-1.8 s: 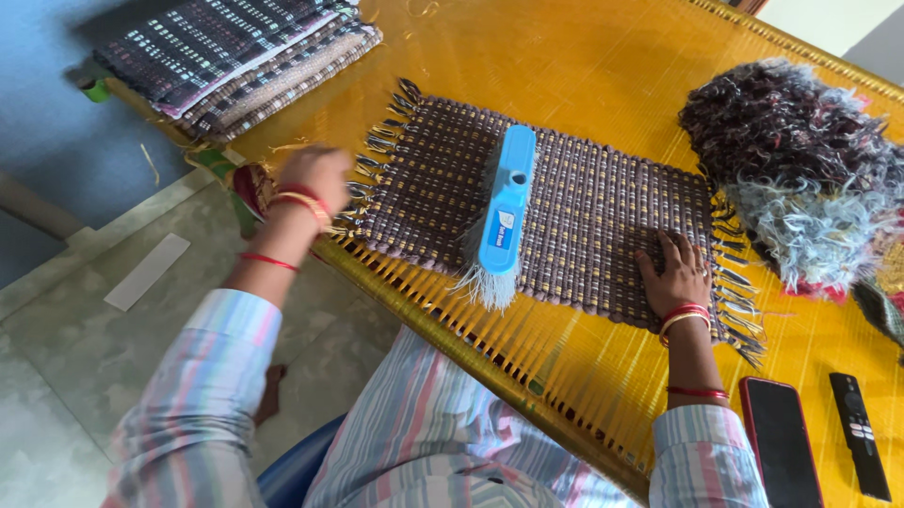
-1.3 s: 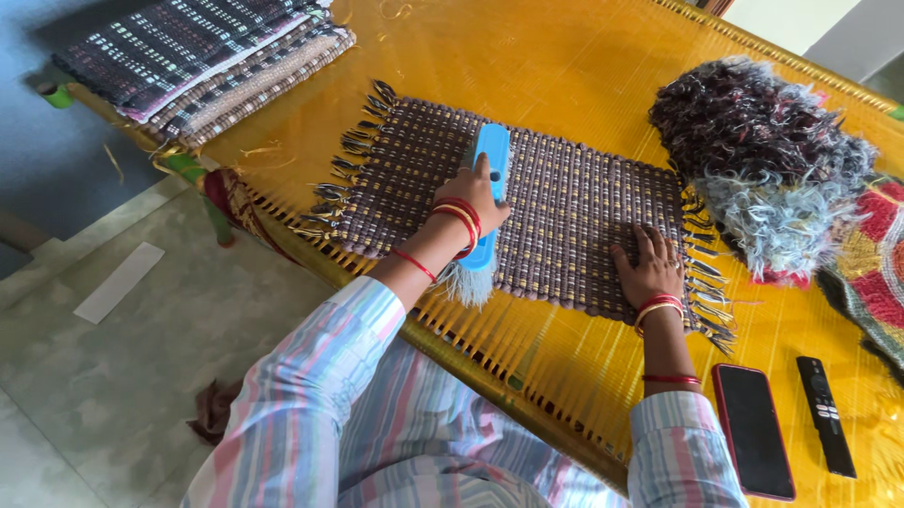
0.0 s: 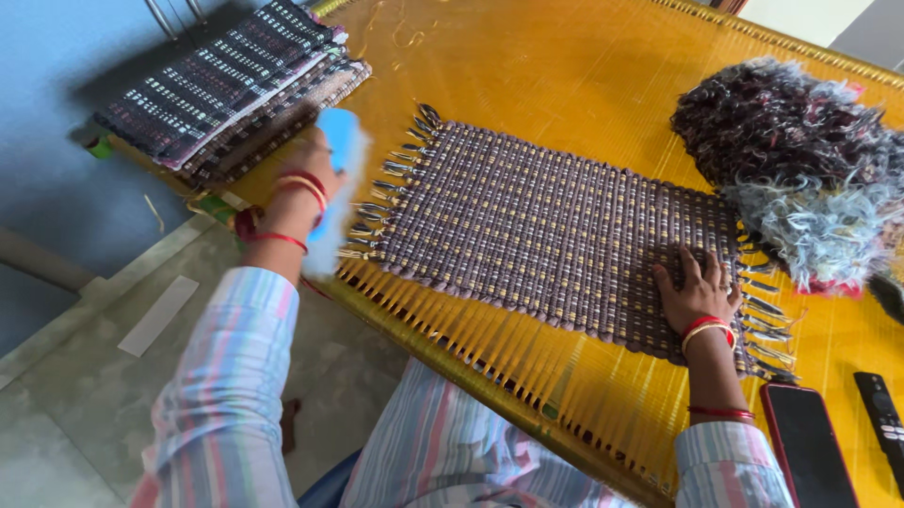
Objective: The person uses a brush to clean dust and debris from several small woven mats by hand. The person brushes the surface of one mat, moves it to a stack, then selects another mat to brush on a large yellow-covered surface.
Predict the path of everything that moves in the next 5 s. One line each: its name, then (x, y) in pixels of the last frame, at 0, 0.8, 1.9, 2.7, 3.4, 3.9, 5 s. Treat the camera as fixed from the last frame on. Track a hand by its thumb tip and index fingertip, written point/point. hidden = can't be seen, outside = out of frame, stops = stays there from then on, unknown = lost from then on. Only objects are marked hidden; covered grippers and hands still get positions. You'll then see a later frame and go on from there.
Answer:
blue cleaning brush: (333, 183) (332, 143) (513, 198) (558, 196) (449, 156) (581, 216) (449, 186)
left hand: (343, 172)/(322, 143) (354, 135)/(325, 108) (526, 184)/(510, 159) (580, 181)/(563, 150) (472, 144)/(446, 111) (604, 202)/(586, 179) (470, 173)/(448, 147)
right hand: (657, 269)/(687, 248) (661, 272)/(691, 250) (665, 268)/(698, 248) (674, 264)/(707, 243) stops

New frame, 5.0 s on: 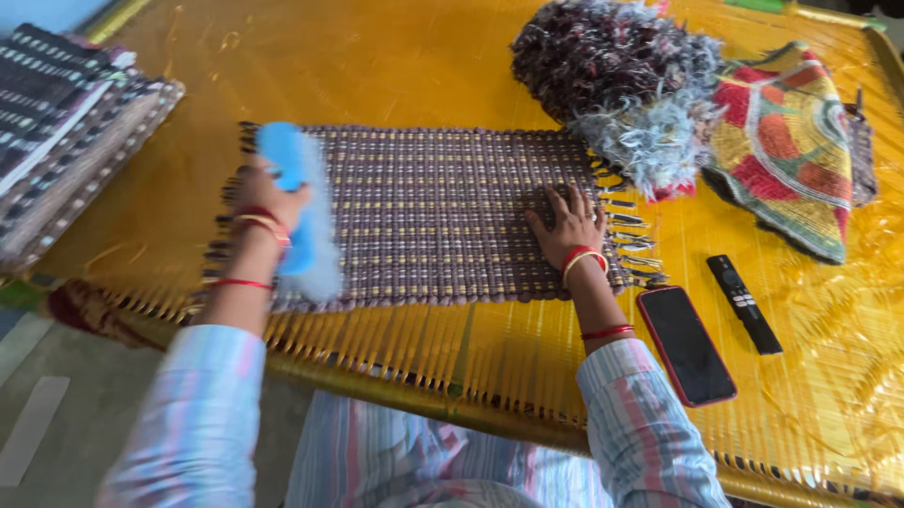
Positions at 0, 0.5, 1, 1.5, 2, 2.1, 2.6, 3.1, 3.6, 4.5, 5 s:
blue cleaning brush: (294, 205) (333, 188) (336, 195) (326, 200) (497, 216) (541, 219) (430, 205) (450, 202) (569, 209) (608, 227) (437, 204)
brown woven mat with tassels: (431, 214) (431, 214) (431, 214) (431, 214) (431, 214) (431, 214) (431, 214) (431, 214) (431, 214) (431, 214) (357, 228)
left hand: (304, 186)/(269, 166) (352, 169)/(311, 140) (292, 156)/(273, 147) (305, 203)/(293, 170) (292, 201)/(288, 175) (291, 200)/(286, 174) (304, 200)/(300, 172) (300, 199)/(299, 172) (290, 210)/(290, 177) (364, 215)/(347, 180) (306, 218)/(292, 185)
right hand: (528, 215)/(551, 187) (529, 214)/(552, 186) (525, 215)/(549, 187) (270, 228)/(322, 147) (483, 231)/(519, 169) (512, 233)/(553, 172) (423, 220)/(440, 201) (446, 224)/(461, 205) (561, 217)/(592, 178) (597, 227)/(639, 187) (430, 224)/(454, 169)

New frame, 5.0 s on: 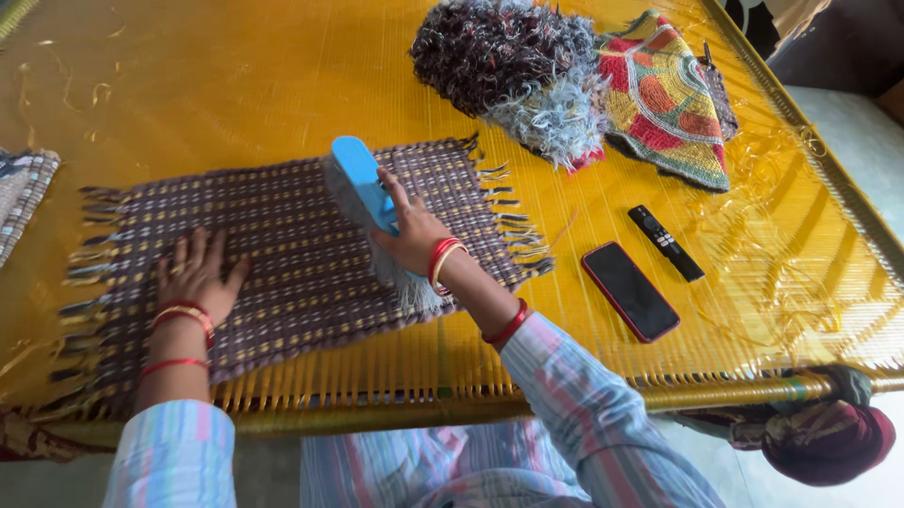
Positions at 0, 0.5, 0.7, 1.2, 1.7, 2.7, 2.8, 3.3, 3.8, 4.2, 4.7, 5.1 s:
blue cleaning brush: (379, 214) (551, 191) (456, 174) (533, 178) (424, 225) (435, 214) (472, 201) (211, 272) (479, 201) (213, 245) (482, 184) (286, 285)
left hand: (244, 260)/(218, 228) (229, 266)/(202, 233) (228, 265)/(202, 232) (226, 268)/(198, 235) (229, 260)/(202, 229) (217, 266)/(185, 234) (213, 270)/(178, 239) (164, 283)/(160, 251) (164, 281)/(157, 249) (166, 284)/(156, 249) (161, 280)/(153, 250) (158, 279)/(151, 249)
right hand: (380, 236)/(390, 176) (533, 196)/(560, 145) (452, 184)/(470, 132) (519, 179)/(546, 127) (427, 251)/(433, 206) (429, 236)/(450, 187) (459, 218)/(474, 166) (201, 300)/(205, 227) (455, 220)/(478, 161) (209, 273)/(206, 204) (452, 196)/(469, 140) (287, 324)/(270, 254)

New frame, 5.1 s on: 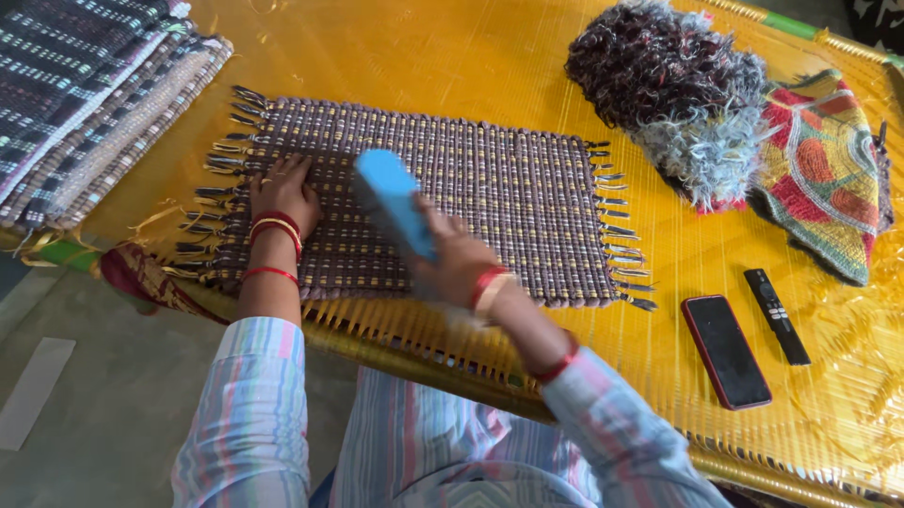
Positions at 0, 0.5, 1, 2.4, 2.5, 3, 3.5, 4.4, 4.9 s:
blue cleaning brush: (408, 229) (503, 213) (447, 278) (314, 252) (293, 264) (302, 243) (550, 192) (520, 165) (337, 134)
left hand: (305, 186)/(306, 158) (283, 149)/(295, 142) (203, 137)/(262, 136) (318, 277)/(231, 235) (304, 284)/(200, 245) (312, 280)/(190, 246) (317, 271)/(239, 226) (352, 251)/(286, 207) (353, 251)/(290, 210)
right hand: (415, 263)/(420, 195) (503, 246)/(521, 183) (486, 314)/(457, 250) (351, 288)/(330, 214) (324, 295)/(291, 224) (339, 283)/(295, 216) (543, 208)/(545, 146) (518, 182)/(533, 120) (350, 155)/(338, 85)

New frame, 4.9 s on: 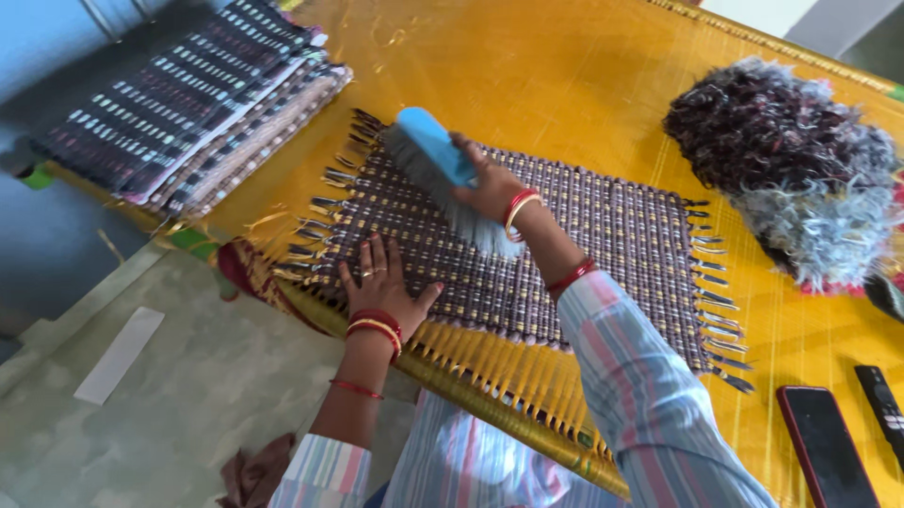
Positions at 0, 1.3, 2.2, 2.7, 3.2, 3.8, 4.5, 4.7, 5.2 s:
blue cleaning brush: (445, 172) (462, 240) (470, 251) (722, 288) (446, 278) (745, 319) (740, 338) (685, 275) (678, 292)
left hand: (439, 286)/(387, 236) (437, 287)/(389, 234) (426, 279)/(387, 233) (409, 259)/(371, 232) (341, 233)/(318, 221) (429, 260)/(382, 227) (479, 295)/(444, 243) stops
right hand: (453, 193)/(455, 127) (462, 270)/(481, 214) (479, 288)/(502, 233) (697, 295)/(756, 253) (456, 317)/(446, 245) (740, 362)/(735, 300) (734, 364)/(753, 306) (688, 312)/(700, 280) (676, 308)/(706, 262)

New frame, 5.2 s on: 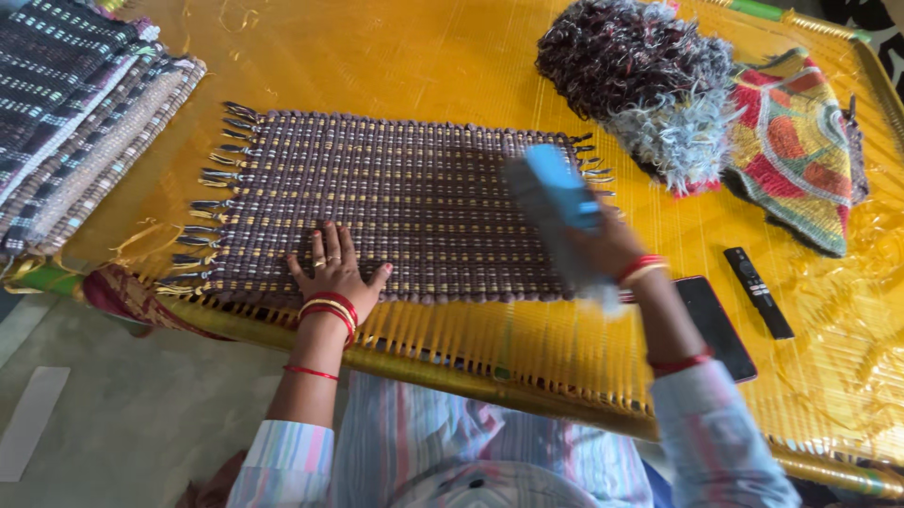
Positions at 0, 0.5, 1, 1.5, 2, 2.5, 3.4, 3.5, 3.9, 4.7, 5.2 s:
blue cleaning brush: (565, 214) (338, 192) (594, 176) (463, 201) (589, 192) (580, 180) (315, 161) (306, 208) (361, 183) (385, 246) (570, 212)
left hand: (387, 268)/(340, 224) (390, 271)/(344, 225) (389, 267)/(342, 226) (404, 238)/(367, 195) unknown
right hand: (566, 230)/(583, 181) (350, 227)/(340, 162) (584, 182)/(613, 137) (470, 222)/(490, 169) (587, 215)/(613, 161) (575, 207)/(604, 150) (325, 185)/(304, 117) (334, 241)/(305, 178) (377, 217)/(366, 149) (405, 275)/(395, 207) (570, 237)/(574, 208)

